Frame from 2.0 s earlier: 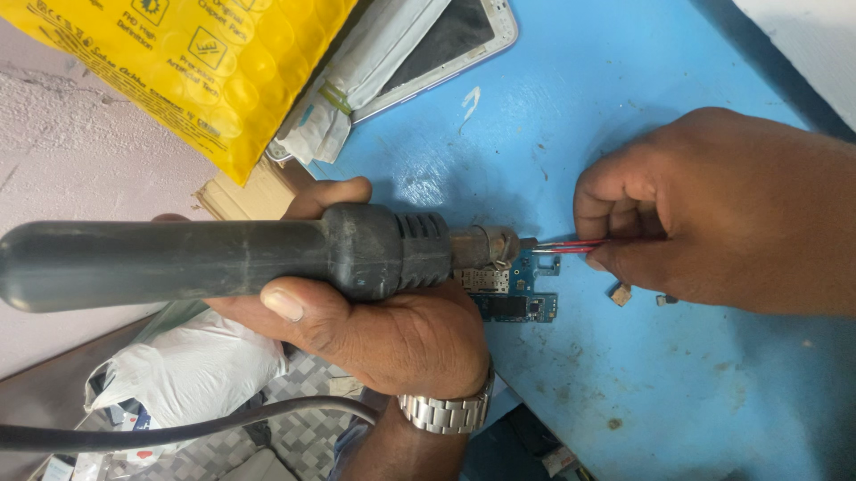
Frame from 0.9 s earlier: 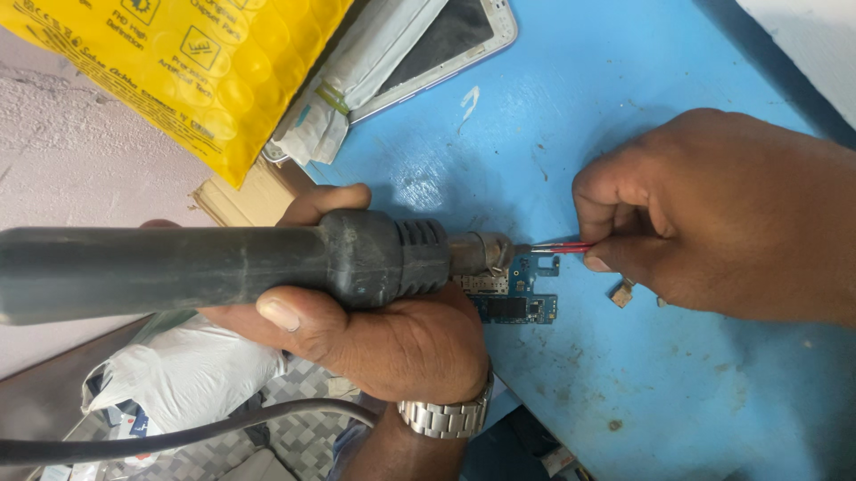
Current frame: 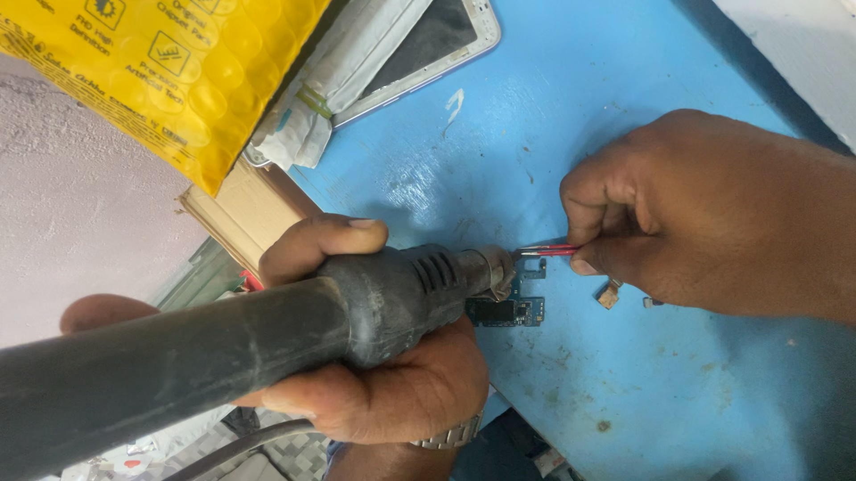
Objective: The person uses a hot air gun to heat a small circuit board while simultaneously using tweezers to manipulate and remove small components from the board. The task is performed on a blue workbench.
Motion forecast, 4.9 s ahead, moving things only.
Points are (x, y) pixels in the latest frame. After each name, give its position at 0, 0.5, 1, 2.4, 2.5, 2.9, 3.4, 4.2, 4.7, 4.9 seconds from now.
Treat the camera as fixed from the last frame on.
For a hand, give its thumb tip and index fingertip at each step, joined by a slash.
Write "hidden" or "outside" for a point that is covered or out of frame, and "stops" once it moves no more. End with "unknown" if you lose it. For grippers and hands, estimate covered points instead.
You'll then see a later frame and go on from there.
black hot air gun: (334, 318) (353, 333) (359, 334) (358, 330) (355, 330) (359, 328) (358, 329) (357, 330) (349, 329) (344, 328)
left hand: (274, 385)/(222, 297) (305, 392)/(327, 270) (315, 363)/(344, 268) (378, 274)/(303, 339) (388, 278)/(320, 348) (336, 259)/(315, 397) (377, 284)/(312, 380) (389, 254)/(259, 348) (369, 296)/(316, 377) (372, 332)/(258, 345)

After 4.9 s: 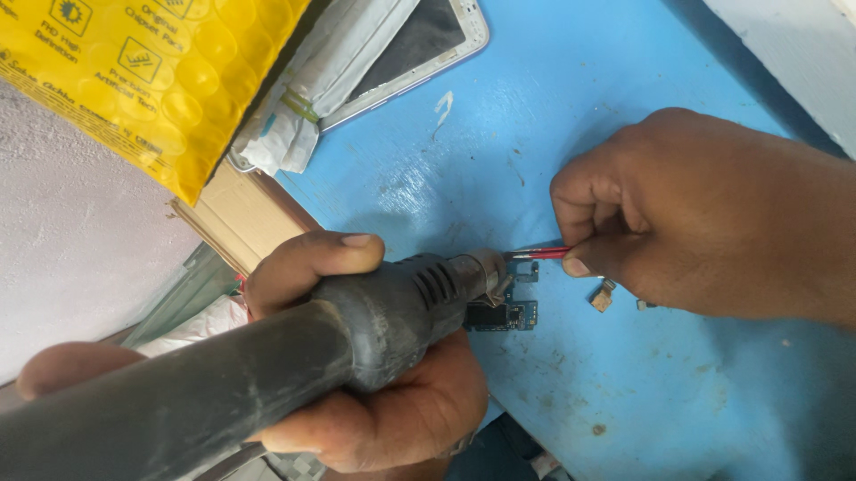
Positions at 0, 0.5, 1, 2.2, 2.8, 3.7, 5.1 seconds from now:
black hot air gun: (332, 341) (335, 338) (334, 336) (323, 330) (317, 327) (311, 333) (314, 325)
red tweezers: (554, 253) (556, 255) (556, 255) (583, 245) (619, 215) (584, 261) (563, 256)
left hand: (362, 343)/(239, 362) (330, 334)/(242, 291) (321, 345)/(256, 292) (288, 370)/(183, 318) (278, 383)/(192, 312) (246, 392)/(131, 346) (272, 374)/(170, 334)
right hand: (576, 270)/(606, 283) (576, 270)/(602, 284) (579, 270)/(602, 282) (602, 271)/(621, 264) (652, 247)/(636, 231) (602, 284)/(613, 276) (596, 272)/(612, 288)

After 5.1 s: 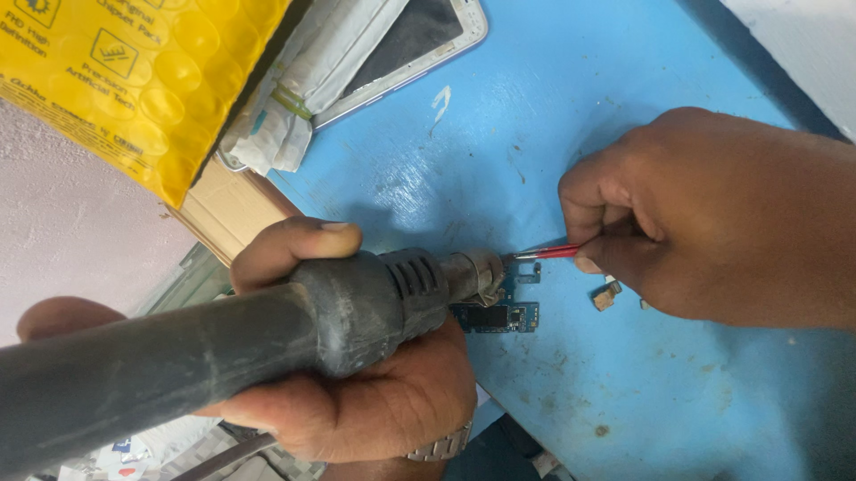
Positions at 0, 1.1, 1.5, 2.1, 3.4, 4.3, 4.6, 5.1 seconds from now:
black hot air gun: (305, 323) (308, 317) (303, 317) (304, 315) (304, 317) (292, 312) stops
left hand: (260, 373)/(156, 334) (235, 396)/(200, 275) (235, 396)/(226, 277) (235, 391)/(249, 274) (217, 392)/(236, 270) (226, 390)/(233, 275) (228, 398)/(225, 284) (228, 396)/(234, 283)
right hand: (595, 266)/(612, 282) (597, 261)/(598, 274) (590, 266)/(606, 277) (595, 256)/(603, 275) (605, 266)/(605, 275) (594, 261)/(602, 280) (595, 254)/(596, 272) (605, 249)/(602, 269)

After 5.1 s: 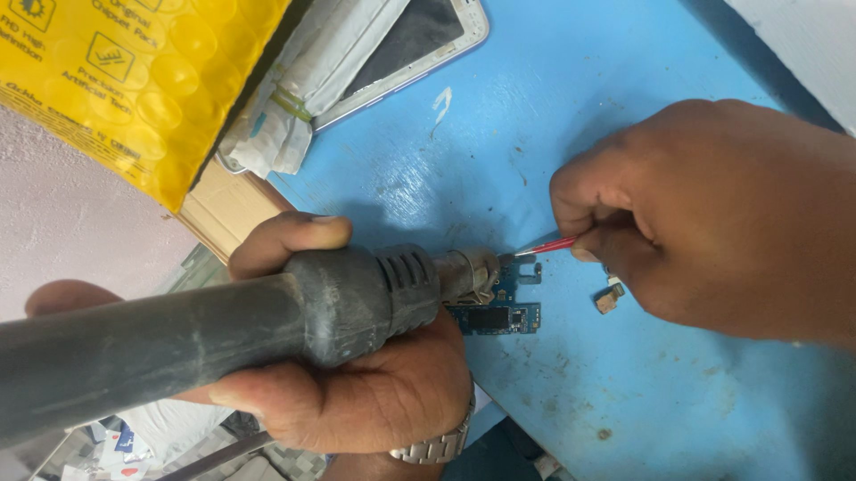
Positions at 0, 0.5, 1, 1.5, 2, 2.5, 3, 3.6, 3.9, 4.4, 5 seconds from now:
left hand: (228, 396)/(234, 283) (205, 388)/(242, 264) (200, 393)/(186, 287) (206, 389)/(208, 275) (204, 388)/(170, 284) (213, 387)/(215, 266) (214, 385)/(214, 266) (196, 386)/(221, 261) (209, 388)/(235, 264) (199, 388)/(197, 276) (201, 384)/(256, 262)
right hand: (606, 246)/(603, 267) (603, 269)/(604, 269) (600, 261)/(609, 275) (596, 258)/(601, 269) (605, 244)/(600, 254) (589, 252)/(595, 258) (587, 255)/(593, 259) (595, 249)/(600, 265) (593, 256)/(597, 260) (586, 255)/(597, 267) (598, 249)/(605, 266)

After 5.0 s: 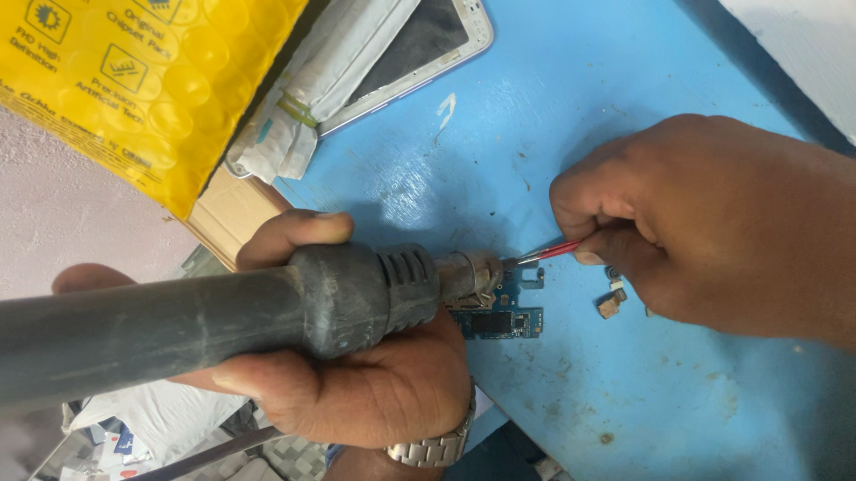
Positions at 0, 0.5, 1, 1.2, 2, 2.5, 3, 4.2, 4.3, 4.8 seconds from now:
black hot air gun: (296, 306) (292, 306) (296, 305) (297, 306) (286, 305) (291, 304) (286, 307) (287, 302) (284, 301) (280, 298)
red tweezers: (562, 249) (565, 247) (563, 250) (561, 253) (553, 246) (559, 250) (561, 244) (559, 252) (565, 250) (578, 235)
left hand: (209, 382)/(263, 263) (210, 388)/(210, 275) (212, 388)/(197, 280) (220, 388)/(195, 283) (214, 391)/(158, 298) (212, 384)/(196, 287) (227, 386)/(184, 291) (194, 373)/(197, 268) (194, 371)/(225, 261) (186, 377)/(181, 281)
right hand: (600, 254)/(606, 271) (591, 268)/(602, 271) (592, 253)/(600, 272) (593, 258)/(600, 272) (584, 253)/(595, 265) (588, 252)/(596, 270) (587, 256)/(593, 261) (590, 264)/(597, 277) (593, 266)/(603, 269) (578, 255)/(575, 242)

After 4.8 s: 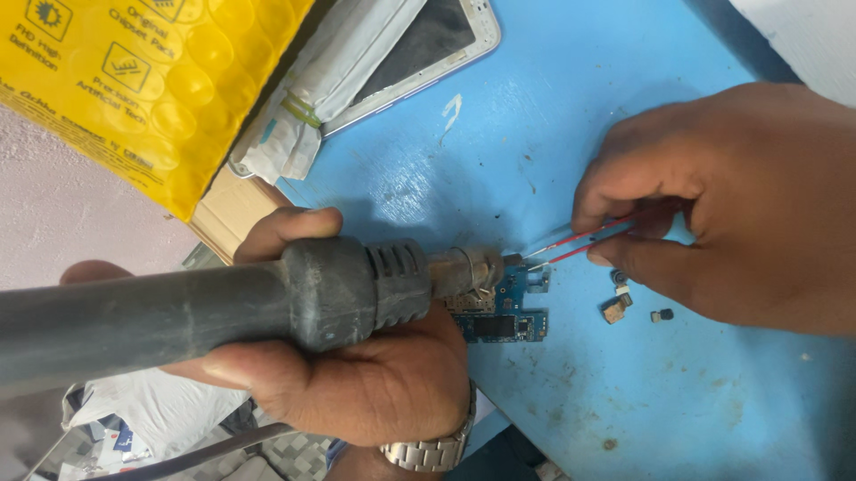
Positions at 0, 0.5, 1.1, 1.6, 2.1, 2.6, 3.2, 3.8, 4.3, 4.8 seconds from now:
red tweezers: (586, 239) (578, 243) (564, 246) (561, 246) (567, 257) (562, 256) stops
left hand: (192, 378)/(187, 280) (191, 372)/(180, 273) (193, 375)/(134, 291) (201, 372)/(164, 284) (196, 368)/(138, 289) (200, 365)/(159, 280) (198, 362)/(198, 255) (216, 369)/(147, 290) (200, 353)/(158, 272) (213, 363)/(273, 244)
right hand: (585, 259)/(583, 247) (585, 258)/(576, 253) (595, 248)/(599, 260) (586, 246)/(581, 248) (597, 274)/(621, 282) (620, 268)/(621, 282) (616, 254)/(619, 278) (612, 247)/(608, 266) (629, 254)/(590, 249) (626, 242)/(600, 249)

